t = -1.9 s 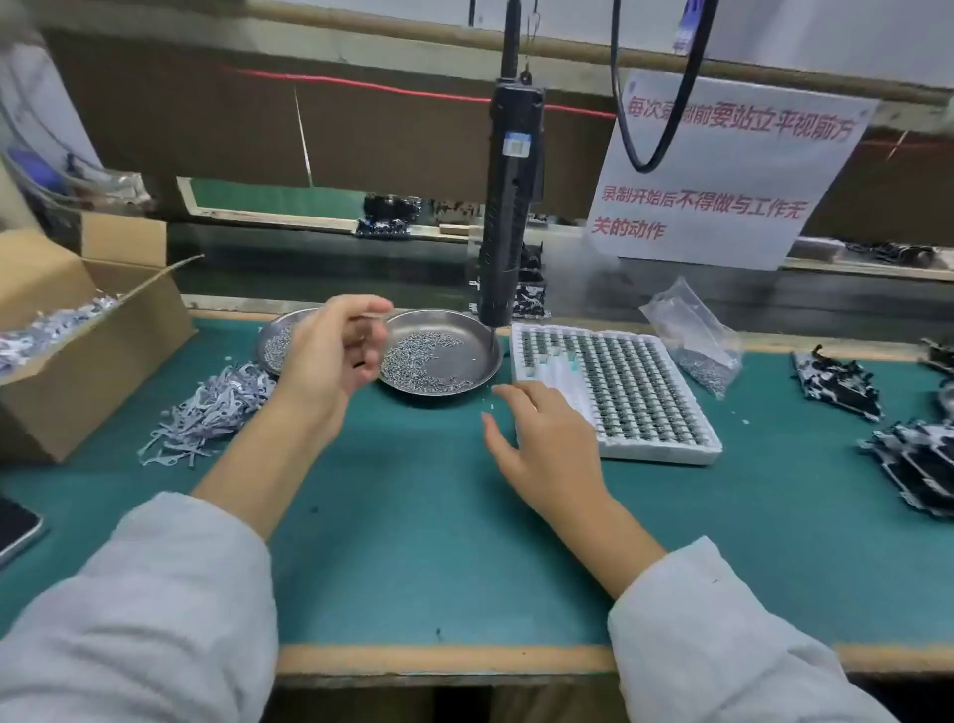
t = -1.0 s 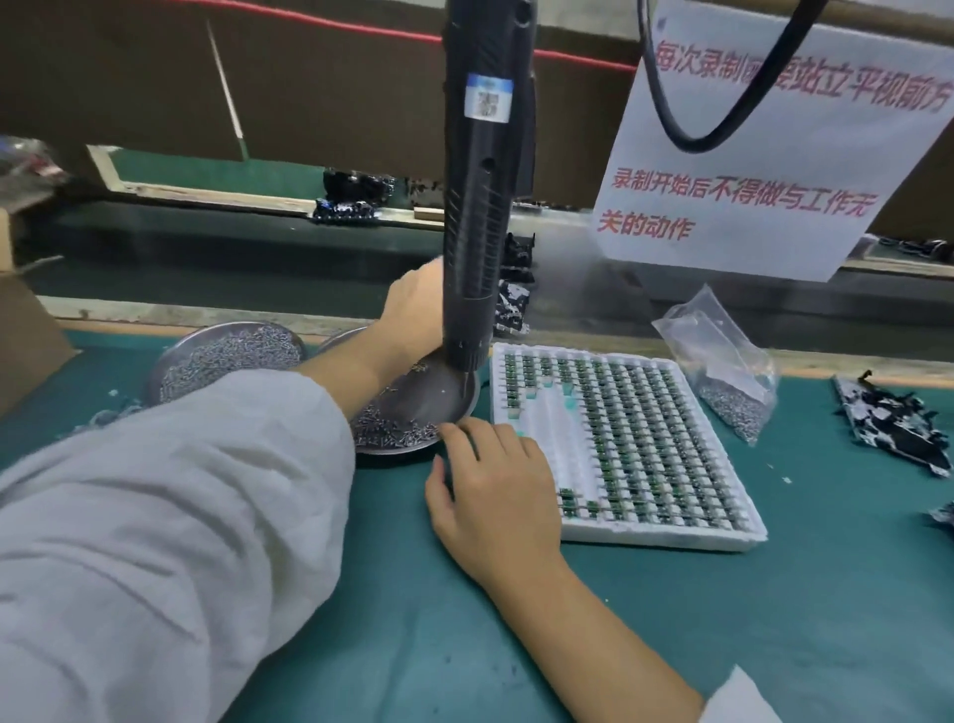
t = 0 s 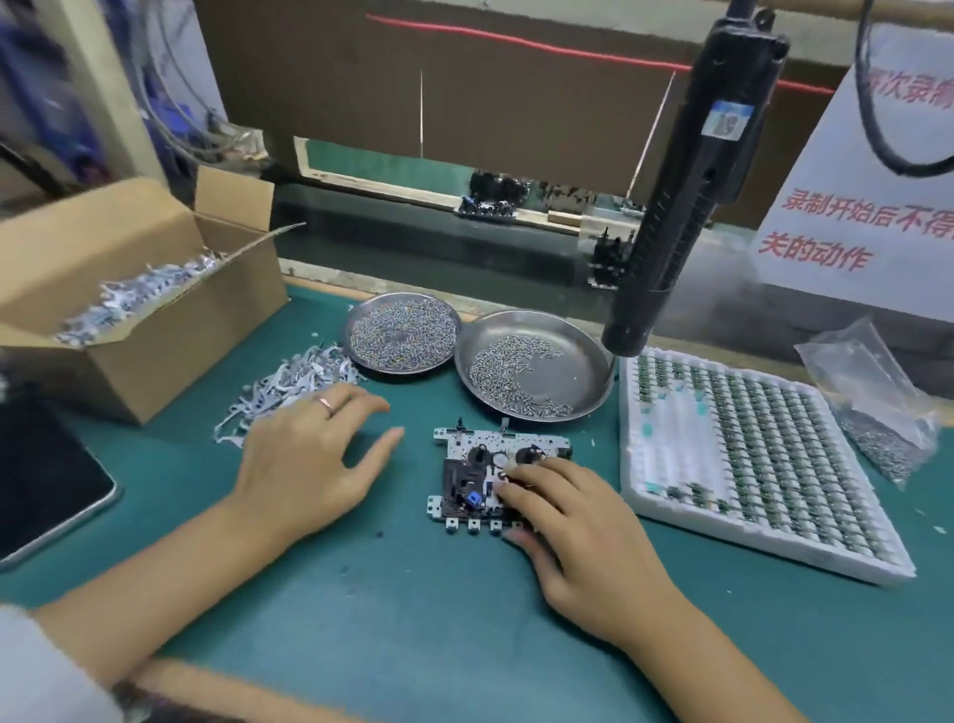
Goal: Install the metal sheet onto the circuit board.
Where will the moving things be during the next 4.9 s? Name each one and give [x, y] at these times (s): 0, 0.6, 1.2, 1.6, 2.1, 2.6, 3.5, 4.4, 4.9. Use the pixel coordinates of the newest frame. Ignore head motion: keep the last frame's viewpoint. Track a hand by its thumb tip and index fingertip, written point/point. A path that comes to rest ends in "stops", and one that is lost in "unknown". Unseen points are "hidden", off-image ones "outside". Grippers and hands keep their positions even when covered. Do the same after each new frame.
thin metal sheet lever: hidden hidden [522, 454] [519, 457] [519, 475] stops
left hand: [398, 431]/[382, 413] [323, 361]/[323, 342] [524, 467]/[553, 441] [513, 466]/[523, 434] [511, 479]/[521, 455] [518, 474]/[528, 441] [418, 351]/[417, 337] [479, 378]/[488, 360] [503, 397]/[504, 379]
right hand: [511, 523]/[504, 486] [519, 501]/[516, 471] [543, 459]/[518, 438] [536, 467]/[523, 450] [544, 481]/[528, 466] [531, 494]/[523, 469] [571, 451]/[551, 432] [536, 402]/[532, 395] [549, 386]/[534, 366]

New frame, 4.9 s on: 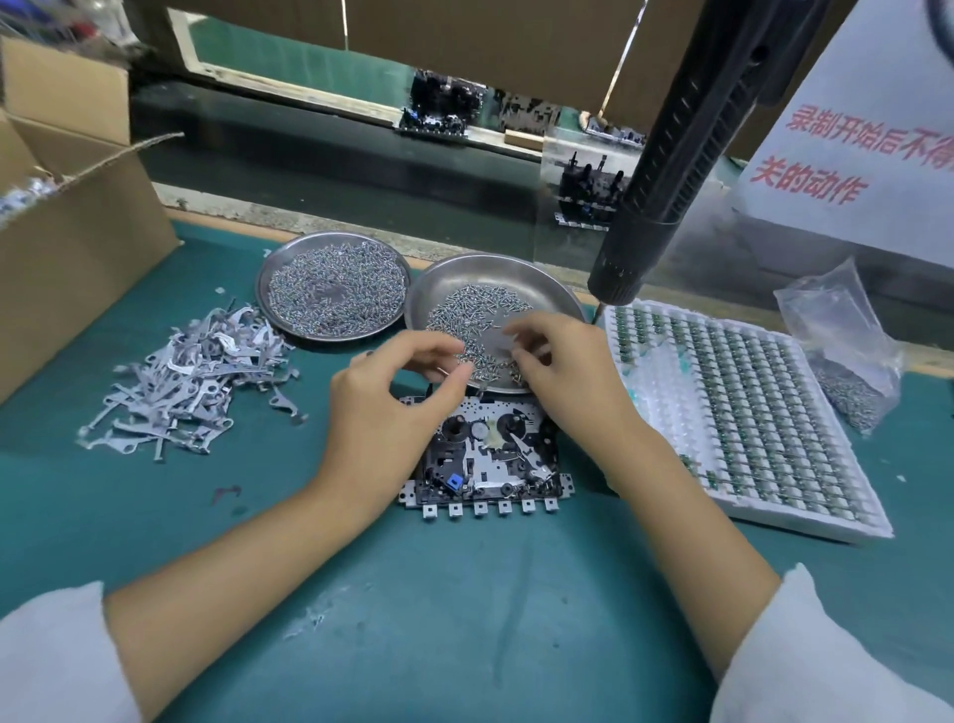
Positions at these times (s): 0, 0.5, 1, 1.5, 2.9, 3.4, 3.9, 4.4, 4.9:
small green and silver component: hidden hidden hidden hidden hidden [634, 335] [526, 409] [477, 427] [545, 372]
left hand: [470, 369]/[472, 349] [481, 377]/[483, 363] [512, 394]/[494, 337] [516, 396]/[498, 344] [499, 384]/[509, 364] [502, 384]/[512, 363] [520, 410]/[526, 379] [478, 363]/[483, 345] [498, 385]/[502, 361]
right hand: [520, 348]/[502, 324] [522, 343]/[504, 320] [504, 384]/[514, 349] [502, 387]/[514, 355] [653, 358]/[632, 355] [676, 357]/[636, 327] [535, 413]/[532, 393] [475, 421]/[465, 391] [539, 380]/[543, 367]

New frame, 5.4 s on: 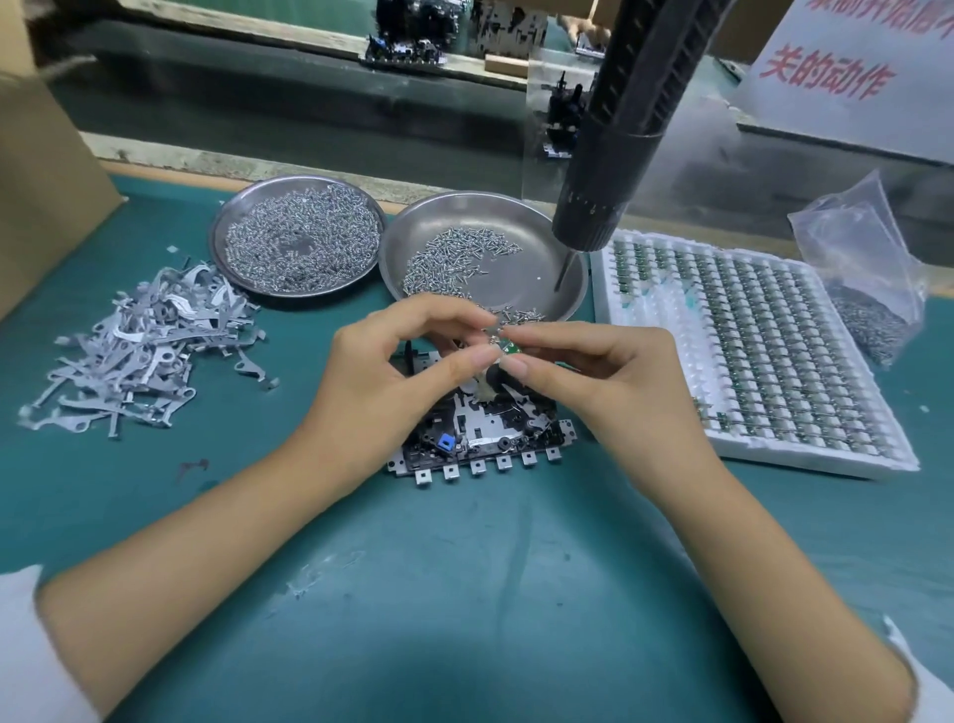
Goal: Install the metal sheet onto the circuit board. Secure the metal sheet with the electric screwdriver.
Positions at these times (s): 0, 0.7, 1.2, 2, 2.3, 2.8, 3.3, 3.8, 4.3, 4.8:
black electric screwdriver: [638, 104] [638, 104] [638, 104] [638, 104] [638, 104] [638, 104] [638, 104] outside [713, 73] [674, 162]
small green and silver component: [504, 344] [505, 343] [501, 353] [491, 419] [485, 425] [478, 435] [483, 429] [493, 437] [496, 438] [484, 437]
left hand: [499, 348]/[498, 319] [499, 352]/[504, 329] [500, 354]/[492, 299] [451, 363]/[462, 349] [442, 360]/[460, 353] [488, 448]/[488, 396] [494, 449]/[497, 405] [503, 458]/[508, 426] [499, 457]/[500, 421] [491, 455]/[488, 422]
right hand: [509, 367]/[505, 333] [511, 354]/[507, 329] [505, 359]/[494, 330] [496, 432]/[487, 417] [488, 437]/[481, 426] [490, 444]/[477, 429] [517, 427]/[492, 405] outside [557, 141]/[616, 143] [544, 190]/[593, 193]

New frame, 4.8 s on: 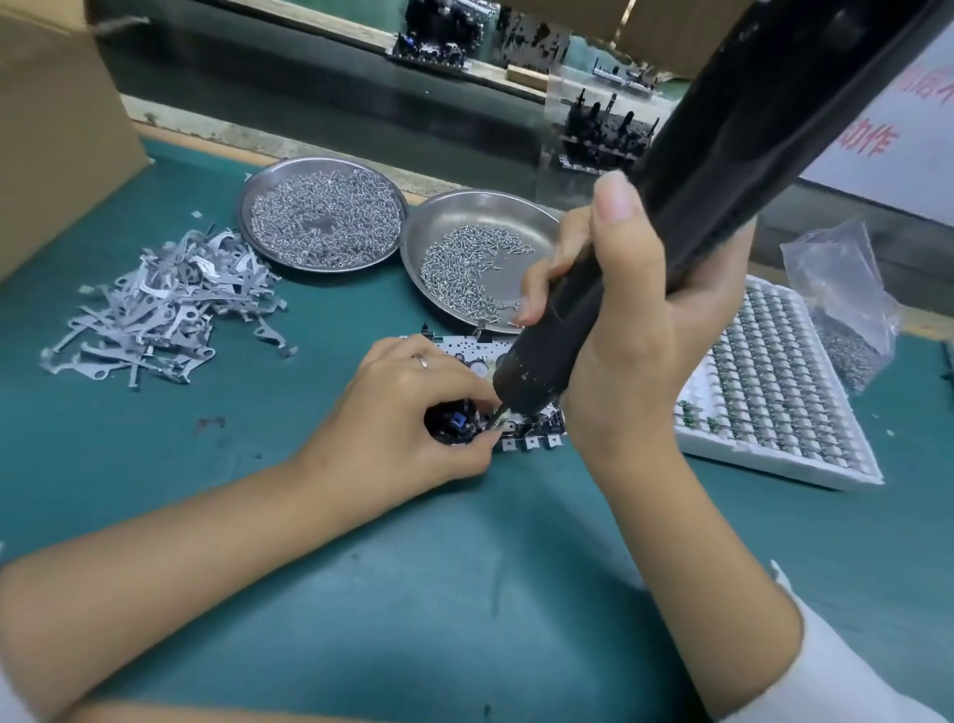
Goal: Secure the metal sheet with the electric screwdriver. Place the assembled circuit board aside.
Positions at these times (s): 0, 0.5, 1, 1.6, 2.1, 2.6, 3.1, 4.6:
black and silver circuit board mechanism: [487, 395] [487, 396] [490, 394] [490, 395] [496, 394] [496, 401] [855, 638] outside
black and silver circuit board mechanism: [605, 139] [605, 139] [605, 139] [605, 139] [605, 139] [605, 139] [605, 139] [647, 192]
black electric screwdriver: [708, 171] [705, 179] [705, 177] [720, 176] [713, 174] outside stops
left hand: [499, 435]/[498, 405] [495, 436]/[494, 406] [499, 437]/[499, 406] [494, 436]/[502, 407] [501, 436]/[509, 401] [416, 283]/[443, 267] [432, 303]/[471, 295] [559, 151]/[587, 158]
right hand: [591, 185]/[631, 194] [594, 194]/[634, 198] [595, 194]/[635, 202] [615, 194]/[656, 197] [606, 194]/[644, 178] [402, 468]/[418, 423] [747, 659]/[728, 626] [572, 354]/[587, 303]

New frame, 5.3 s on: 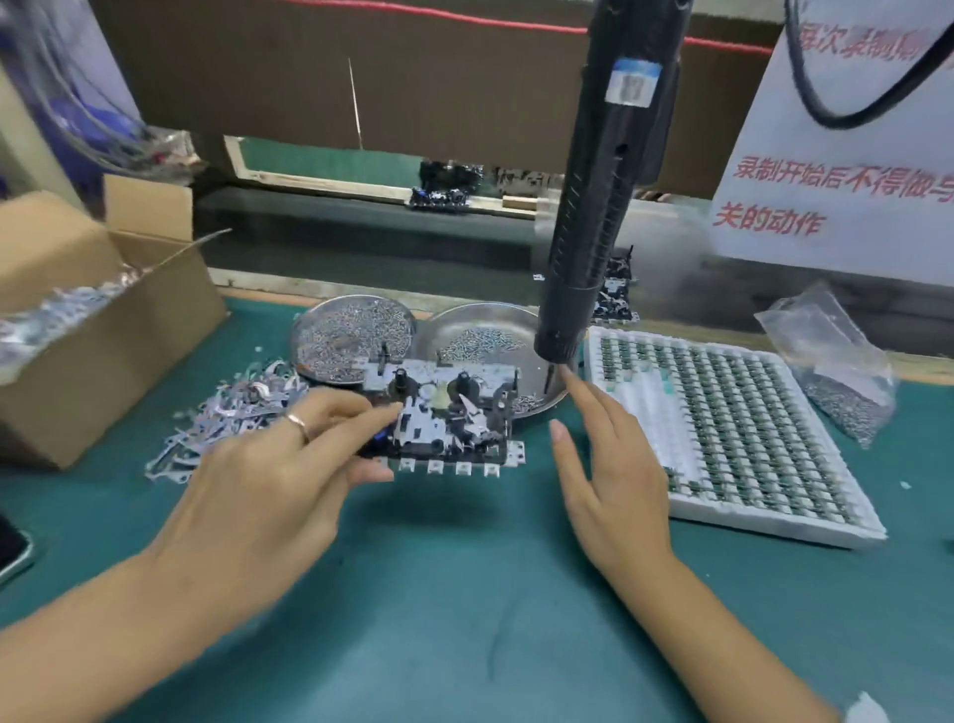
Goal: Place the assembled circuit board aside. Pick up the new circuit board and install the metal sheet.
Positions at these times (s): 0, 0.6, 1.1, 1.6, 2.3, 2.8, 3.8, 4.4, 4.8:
black and silver circuit board mechanism: [444, 416] [443, 499] [459, 482] [458, 486] [461, 479] stops
thin metal sheet lever: hidden hidden hidden [477, 446] [466, 485] [468, 497] [475, 496] [466, 495] [466, 495]
left hand: [372, 456]/[392, 414] [331, 442]/[325, 435] [317, 419]/[303, 440] [454, 451]/[469, 446] [471, 485]/[471, 485] [466, 491]/[471, 492] [470, 493]/[471, 484] [367, 343]/[368, 344] [392, 352]/[394, 340]
right hand: [557, 424]/[563, 368] [449, 550]/[450, 481] [464, 534]/[466, 476] [500, 461]/[483, 429] [491, 492]/[475, 477] [482, 511]/[478, 491] [508, 478]/[492, 462] [507, 476]/[488, 458] [510, 449]/[492, 430]

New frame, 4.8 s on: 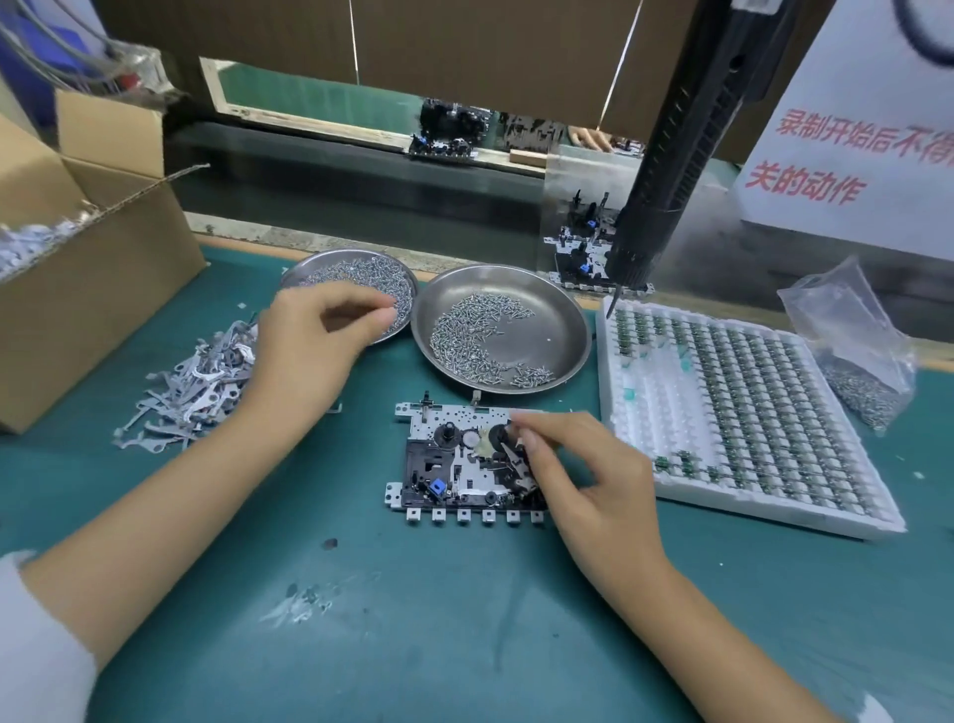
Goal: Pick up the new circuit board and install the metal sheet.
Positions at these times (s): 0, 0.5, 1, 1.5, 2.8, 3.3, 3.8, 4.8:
left hand: [394, 315]/[396, 302] [456, 373]/[455, 354] [460, 380]/[457, 365] [462, 382]/[457, 366] [488, 409]/[483, 389] [491, 410]/[484, 386] [496, 418]/[493, 391] [479, 393]/[477, 378]
right hand: [524, 427]/[505, 406] [482, 357]/[472, 343] [495, 360]/[487, 347] [510, 353]/[504, 332] [499, 399]/[500, 369] [498, 397]/[500, 372] [498, 411]/[495, 379] [697, 452]/[640, 398]

